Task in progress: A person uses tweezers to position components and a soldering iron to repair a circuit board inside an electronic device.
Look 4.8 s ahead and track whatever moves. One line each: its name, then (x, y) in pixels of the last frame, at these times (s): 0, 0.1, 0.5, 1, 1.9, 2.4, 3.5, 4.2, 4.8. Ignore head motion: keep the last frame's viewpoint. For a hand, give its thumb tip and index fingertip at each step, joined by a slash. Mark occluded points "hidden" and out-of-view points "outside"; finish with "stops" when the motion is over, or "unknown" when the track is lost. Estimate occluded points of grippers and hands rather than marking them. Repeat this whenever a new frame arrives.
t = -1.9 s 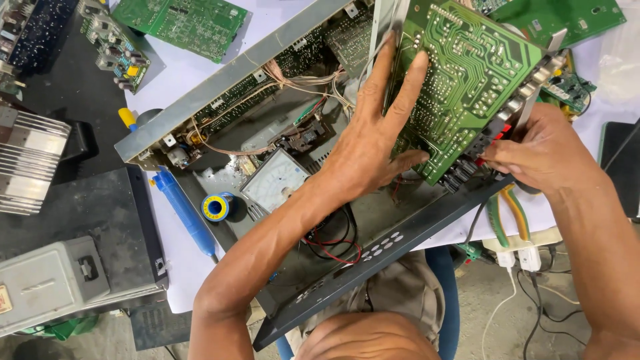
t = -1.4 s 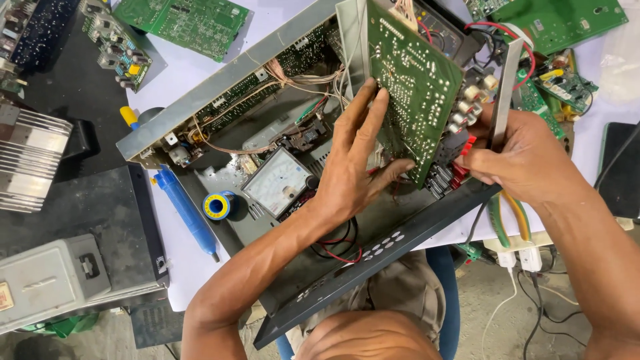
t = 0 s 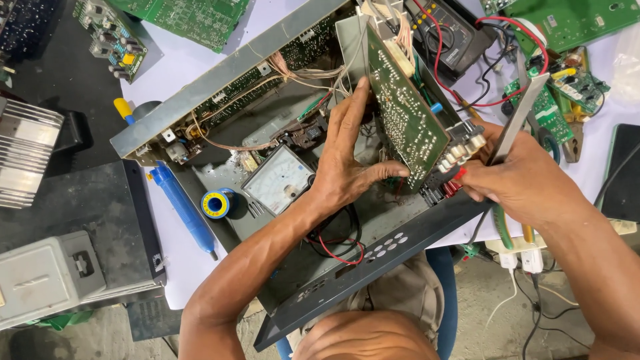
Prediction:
green circuit board with heatsink and audio terminals: (405, 105) (404, 107) (403, 108) (401, 109) (306, 129) (288, 136) (286, 136) (283, 137) (312, 131)
long metal tweezers: (518, 120) (517, 122) (500, 135) (489, 144) (346, 197) (309, 188) (311, 186) (309, 177) (346, 239)
left hand: (406, 175)/(363, 90) (408, 176)/(364, 90) (407, 174)/(363, 90) (405, 175)/(362, 93) (336, 187)/(319, 204) (313, 208)/(287, 193) (310, 215)/(304, 194) (312, 209)/(302, 184) (364, 201)/(350, 214)
right hand: (449, 170)/(449, 161) (452, 167)/(448, 164) (462, 179)/(450, 122) (463, 179)/(446, 140) (349, 208)/(342, 181) (327, 167)/(328, 161) (333, 166)/(330, 172) (328, 181)/(333, 166) (367, 228)/(357, 191)

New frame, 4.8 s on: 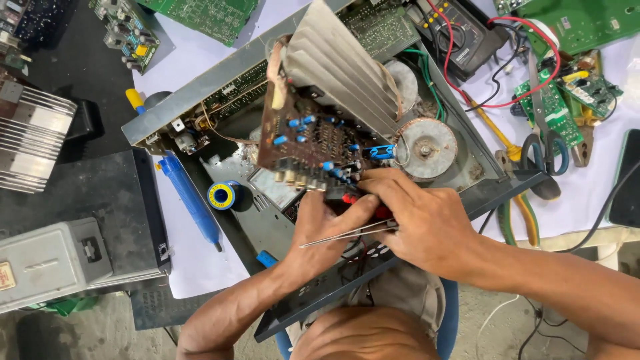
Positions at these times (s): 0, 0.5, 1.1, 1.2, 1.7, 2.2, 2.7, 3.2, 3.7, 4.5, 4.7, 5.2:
green circuit board with heatsink and audio terminals: (322, 125) (428, 92) (450, 97) (452, 100) (448, 100) (448, 99) (450, 97) (451, 96) (449, 96) (438, 96) (439, 97) (461, 89)
long metal tweezers: (352, 233) (535, 148) (542, 168) (544, 171) (532, 171) (536, 169) (538, 167) (540, 166) (533, 169) (531, 164) (534, 165) (545, 160)
left hand: (371, 195)/(357, 208) (417, 183)/(411, 133) (415, 186)/(427, 160) (421, 191)/(427, 175) (428, 178)/(426, 165) (427, 178)/(432, 166) (422, 177)/(433, 168) (421, 176)/(433, 170) (425, 179)/(429, 169) (427, 174)/(426, 172) (428, 175)/(427, 173) (405, 185)/(434, 163)
right hand: (373, 223)/(364, 186) (461, 191)/(458, 156) (463, 195)/(464, 154) (464, 196)/(464, 155) (463, 192)/(462, 152) (464, 192)/(463, 150) (462, 189)/(465, 145) (464, 188)/(465, 140) (460, 189)/(462, 142) (456, 186)/(460, 144) (456, 187)/(460, 153) (463, 179)/(467, 143)

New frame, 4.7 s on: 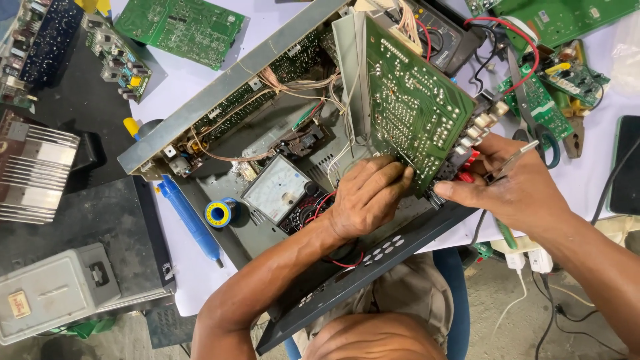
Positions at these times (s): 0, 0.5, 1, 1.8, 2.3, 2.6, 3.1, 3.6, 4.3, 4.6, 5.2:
green circuit board with heatsink and audio terminals: (413, 102) (433, 93) (427, 95) (407, 92) stops
long metal tweezers: (511, 161) (521, 156) (499, 165) (477, 82) (550, 119) (518, 102) (459, 128) stops
orange soldering iron: hidden hidden hidden hidden hidden hidden hidden outside (500, 182) (464, 206) (504, 242)
short piece of solder wire: hidden hidden hidden hidden hidden hidden hidden hidden (396, 213) (405, 196) (377, 164)
left hand: (408, 179)/(406, 177) (387, 191)/(413, 167) (381, 105)/(376, 75) (364, 84)/(339, 65) (307, 120)/(301, 93) (245, 221)/(234, 181) (273, 193)/(263, 192) (337, 191)/(327, 204) (353, 204)/(356, 206) (381, 193)/(382, 191) (353, 168)/(357, 170)
right hand: (441, 188)/(442, 154) (446, 180)/(448, 143) (440, 181)/(439, 148) (444, 134)/(464, 133) (604, 64)/(560, 67) (512, 145)/(533, 108) (552, 116)/(555, 103) outside/(624, 8) (480, 218)/(497, 179) (434, 206)/(446, 197) (493, 232)/(498, 224)

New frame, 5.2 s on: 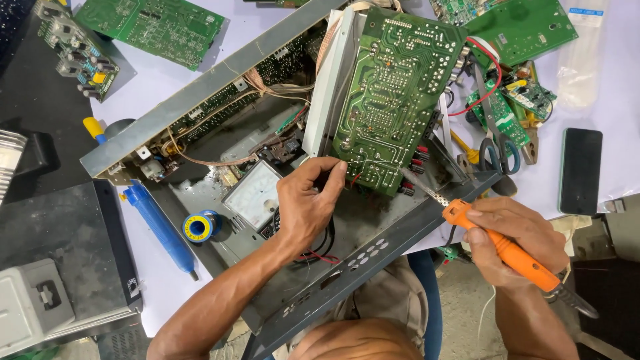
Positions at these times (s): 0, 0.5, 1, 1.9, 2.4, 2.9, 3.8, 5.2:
orange soldering iron: (485, 235) (473, 226) (471, 226) (472, 226) (478, 221) stops
left hand: (341, 167)/(344, 170) (339, 167)/(343, 172) (340, 167)/(344, 170) (343, 167)/(346, 169) (348, 164)/(351, 159) stops
right hand: (475, 226)/(478, 219) (460, 217)/(465, 210) (458, 219)/(463, 211) (461, 220)/(465, 208) (468, 215)/(473, 204) stops

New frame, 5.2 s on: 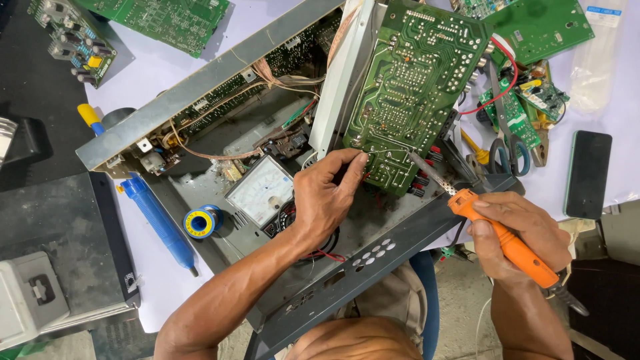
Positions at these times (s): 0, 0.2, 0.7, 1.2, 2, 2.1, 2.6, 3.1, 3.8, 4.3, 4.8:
orange soldering iron: (488, 224) (488, 224) (488, 224) (504, 224) (494, 218) (494, 217) (488, 220) stops
short piece of solder wire: (383, 151) (383, 151) (386, 147) (385, 152) (394, 139) stops
left hand: (362, 160)/(364, 155) (363, 160)/(365, 155) (367, 160)/(366, 152) (365, 161)/(364, 153) (376, 143)/(373, 144) stops
right hand: (479, 220)/(483, 207) (479, 220)/(484, 206) (478, 220)/(483, 205) (495, 217)/(501, 205) (475, 209)/(486, 199) (474, 209)/(486, 199) stops

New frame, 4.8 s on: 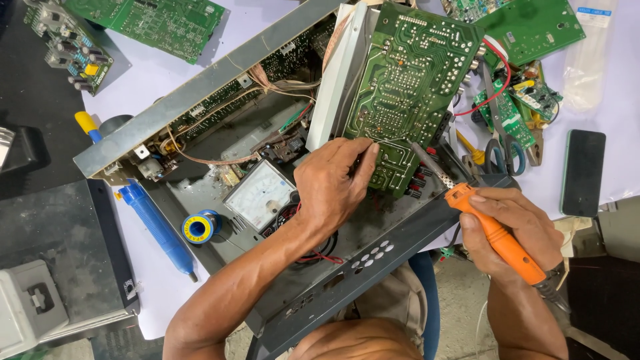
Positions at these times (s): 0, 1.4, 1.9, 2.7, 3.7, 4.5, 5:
orange soldering iron: (484, 221) (478, 227) (474, 225) (541, 210) (493, 211) (491, 211) (502, 216)
right hand: (466, 214)/(478, 204) (460, 219)/(473, 211) (455, 219)/(470, 209) (527, 203)/(539, 190) (475, 205)/(489, 198) (474, 202)/(487, 197) (482, 210)/(500, 199)

